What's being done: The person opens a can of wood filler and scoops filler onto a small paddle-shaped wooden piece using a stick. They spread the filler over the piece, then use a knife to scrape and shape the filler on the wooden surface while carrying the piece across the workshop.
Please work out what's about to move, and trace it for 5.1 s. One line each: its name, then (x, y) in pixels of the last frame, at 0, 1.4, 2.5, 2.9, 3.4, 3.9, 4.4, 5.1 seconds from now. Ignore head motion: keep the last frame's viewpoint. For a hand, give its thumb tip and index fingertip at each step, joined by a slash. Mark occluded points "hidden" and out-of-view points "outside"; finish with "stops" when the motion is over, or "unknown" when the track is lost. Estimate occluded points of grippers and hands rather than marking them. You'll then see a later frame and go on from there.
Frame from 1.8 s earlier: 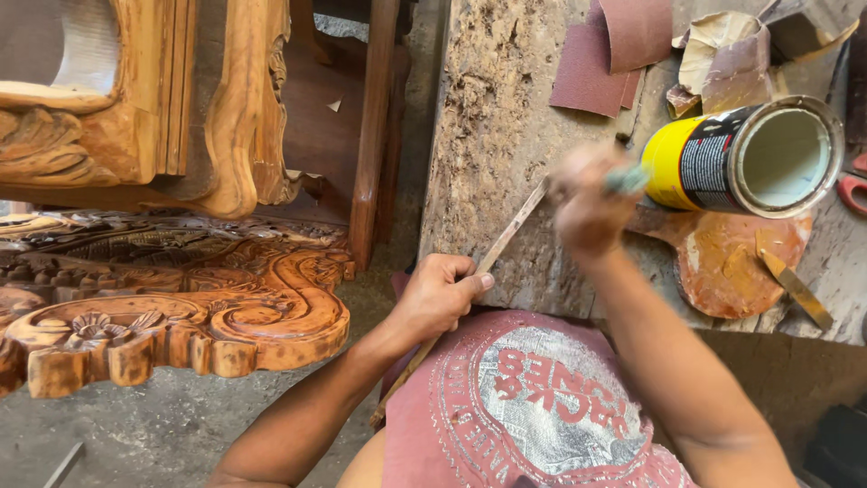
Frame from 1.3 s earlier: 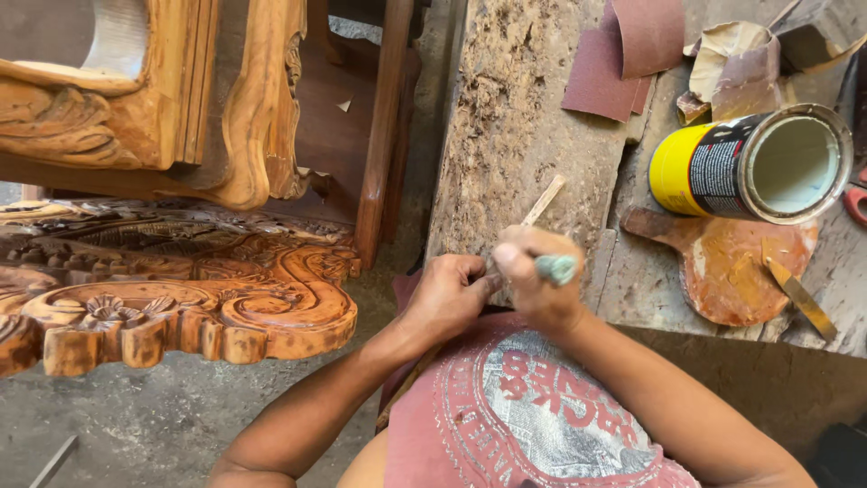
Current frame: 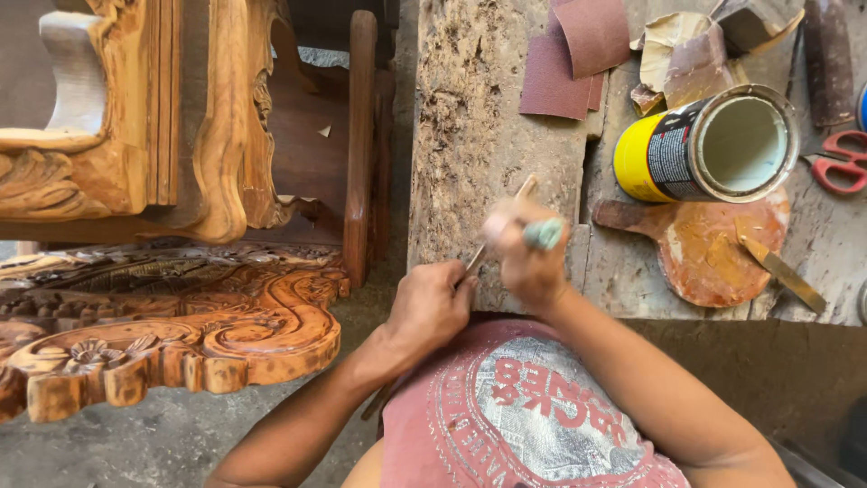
long thin wooden stick: (461, 279) (466, 267) (419, 236) (373, 215) (610, 218) outside (822, 263) (830, 235)
green-handled carving tool: (539, 235) (532, 230) (606, 210) (861, 18) (860, 62) stops
yellow and black can of wood filler: (704, 149) (704, 149) (704, 149) (704, 149) (704, 149) (704, 149) (679, 153) (668, 140)
left hand: (469, 280)/(457, 288) (468, 274)/(456, 279) (434, 254)/(438, 263) (404, 230)/(418, 239) (703, 214)/(684, 248) (633, 145)/(605, 31) (664, 223)/(678, 89) (620, 263)/(629, 188)
right hand: (511, 205)/(503, 218) (499, 193)/(499, 215) (602, 206)/(617, 191) (837, 45)/outside (631, 310)/(631, 293) outside (837, 286)/(846, 276) (794, 330)/(804, 320)

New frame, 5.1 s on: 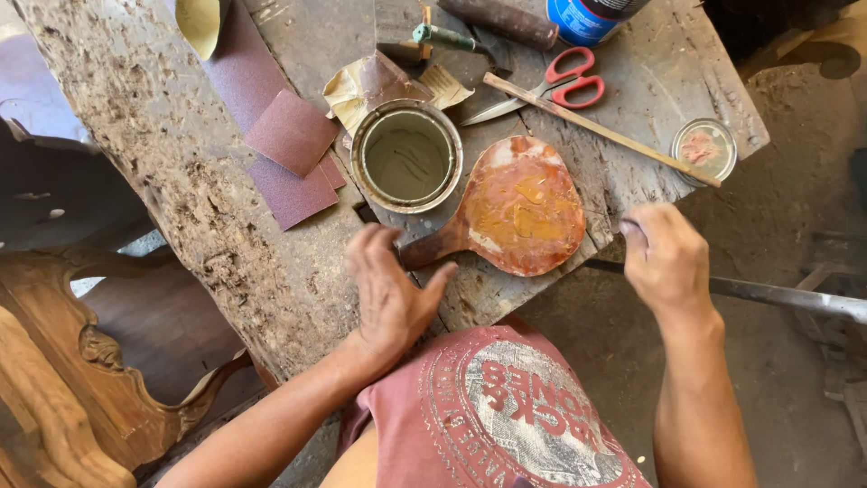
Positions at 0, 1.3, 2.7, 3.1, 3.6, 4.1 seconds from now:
long thin wooden stick: (600, 130) (603, 127) (652, 256) (640, 263) (635, 264) (682, 273)
yellow and black can of wood filler: (406, 157) (430, 155) (478, 171) stops
left hand: (453, 267)/(398, 219) (455, 203)/(375, 120) (468, 215)/(493, 127) (466, 215)/(490, 126) (462, 213)/(486, 122) (466, 222)/(497, 135)
right hand: (630, 222)/(628, 212) (622, 148)/(629, 123) (566, 214)/(573, 174) (559, 234)/(552, 200) (548, 219)/(561, 208) (567, 217)/(584, 208)

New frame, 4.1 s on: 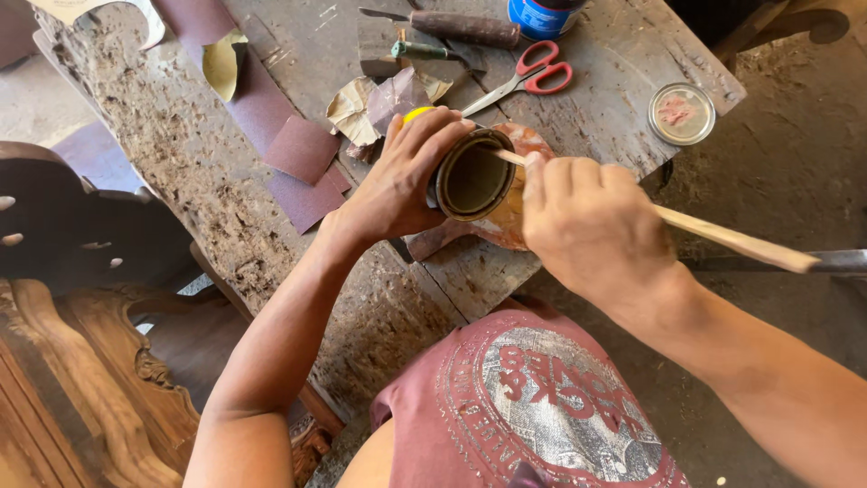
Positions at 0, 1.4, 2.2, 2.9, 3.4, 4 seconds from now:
long thin wooden stick: (653, 210) (646, 231) (638, 235) (724, 256) (675, 229) (664, 175)
left hand: (461, 212)/(470, 123) (463, 231)/(481, 146) (472, 220)/(481, 133) (463, 200)/(447, 115) (457, 203)/(422, 115) (469, 223)/(427, 120)
right hand: (539, 179)/(554, 170) (547, 218)/(549, 199) (587, 220)/(575, 203) (743, 266)/(739, 249) (656, 223)/(646, 206) (656, 179)/(639, 167)

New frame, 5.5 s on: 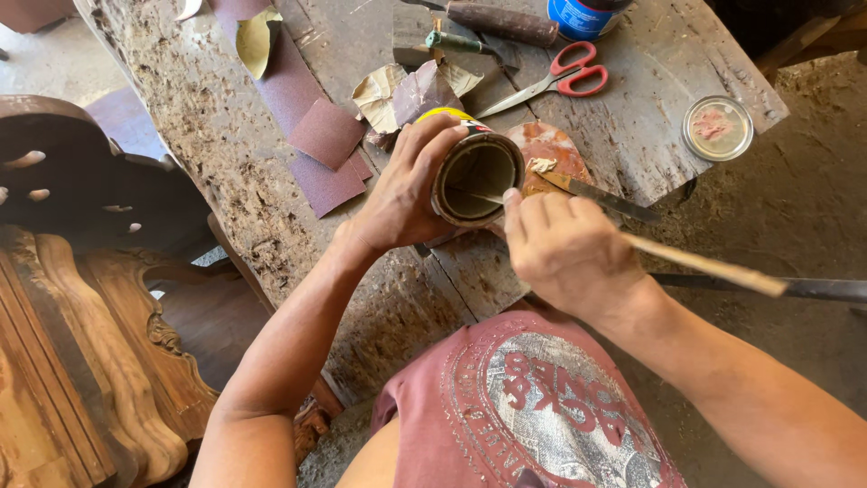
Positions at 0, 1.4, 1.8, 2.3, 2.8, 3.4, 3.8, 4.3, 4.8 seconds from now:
long thin wooden stick: (626, 240) (618, 271) (626, 267) (633, 262) (639, 263) (644, 268) (642, 262) (670, 250) (752, 259)
yellow and black can of wood filler: (470, 169) (473, 174) (476, 175) (477, 176) (479, 177) (481, 179) (484, 181) (477, 161) (475, 157)
left hand: (482, 218)/(462, 128) (472, 226)/(472, 139) (473, 227)/(472, 141) (476, 230)/(475, 144) (476, 238)/(482, 149) (481, 235)/(492, 160) (480, 235)/(494, 167) (484, 214)/(466, 120) (472, 204)/(448, 109)
right hand: (522, 221)/(517, 191) (530, 239)/(529, 202) (537, 230)/(544, 210) (539, 216)/(548, 198) (538, 227)/(541, 206) (548, 230)/(550, 202) (551, 238)/(552, 223) (647, 232)/(637, 211) (757, 262)/(753, 244)

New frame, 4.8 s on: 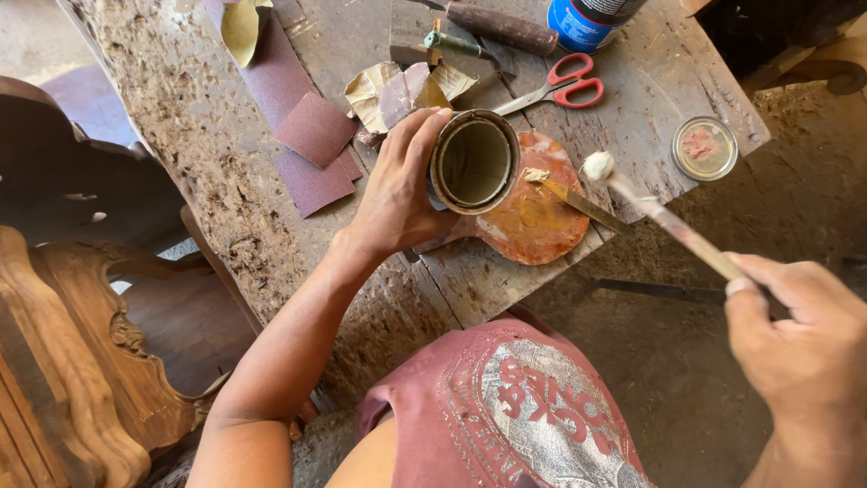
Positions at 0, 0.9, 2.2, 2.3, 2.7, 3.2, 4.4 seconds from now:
long thin wooden stick: (738, 278) (625, 311) (652, 296) (648, 293) (617, 239) (611, 276) (623, 298)
yellow and black can of wood filler: (469, 161) (465, 172) (461, 183) (461, 182) (465, 176) (463, 185) (473, 193)
left hand: (462, 209)/(443, 110) (473, 224)/(438, 126) (464, 231)/(449, 150) (463, 232)/(449, 149) (473, 221)/(451, 128) (458, 234)/(461, 149) (463, 247)/(475, 178)
right hand: (742, 282)/(740, 263) (625, 320)/(625, 307) (654, 315)/(630, 283) (612, 285)/(589, 244) (517, 193)/(523, 155) (520, 244)/(520, 212) (529, 253)/(535, 229)

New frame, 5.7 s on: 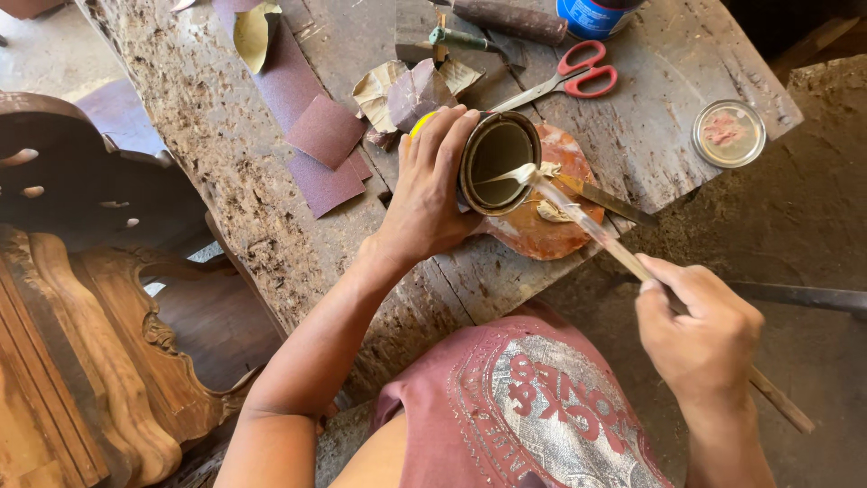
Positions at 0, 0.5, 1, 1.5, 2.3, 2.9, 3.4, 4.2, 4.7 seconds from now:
long thin wooden stick: (660, 289) (729, 307) (660, 314) (655, 309) (639, 265) (612, 257) (608, 270) (629, 284) (654, 283)
yellow and black can of wood filler: (482, 160) (490, 157) (488, 159) (486, 166) (473, 175) (465, 179) (473, 179) (474, 188) (478, 191)
left hand: (487, 212)/(473, 116) (490, 200)/(487, 105) (488, 202)/(476, 108) (484, 214)/(463, 118) (476, 223)/(456, 133) (465, 231)/(455, 136) (467, 232)/(465, 141) (472, 243)/(469, 165) (478, 240)/(472, 172)
right hand: (654, 276)/(652, 251) (747, 322)/(750, 299) (658, 309)/(657, 288) (654, 313)/(653, 296) (540, 215)/(540, 181) (513, 231)/(514, 201) (520, 244)/(525, 221) (528, 251)/(534, 235) (538, 258)/(541, 234)

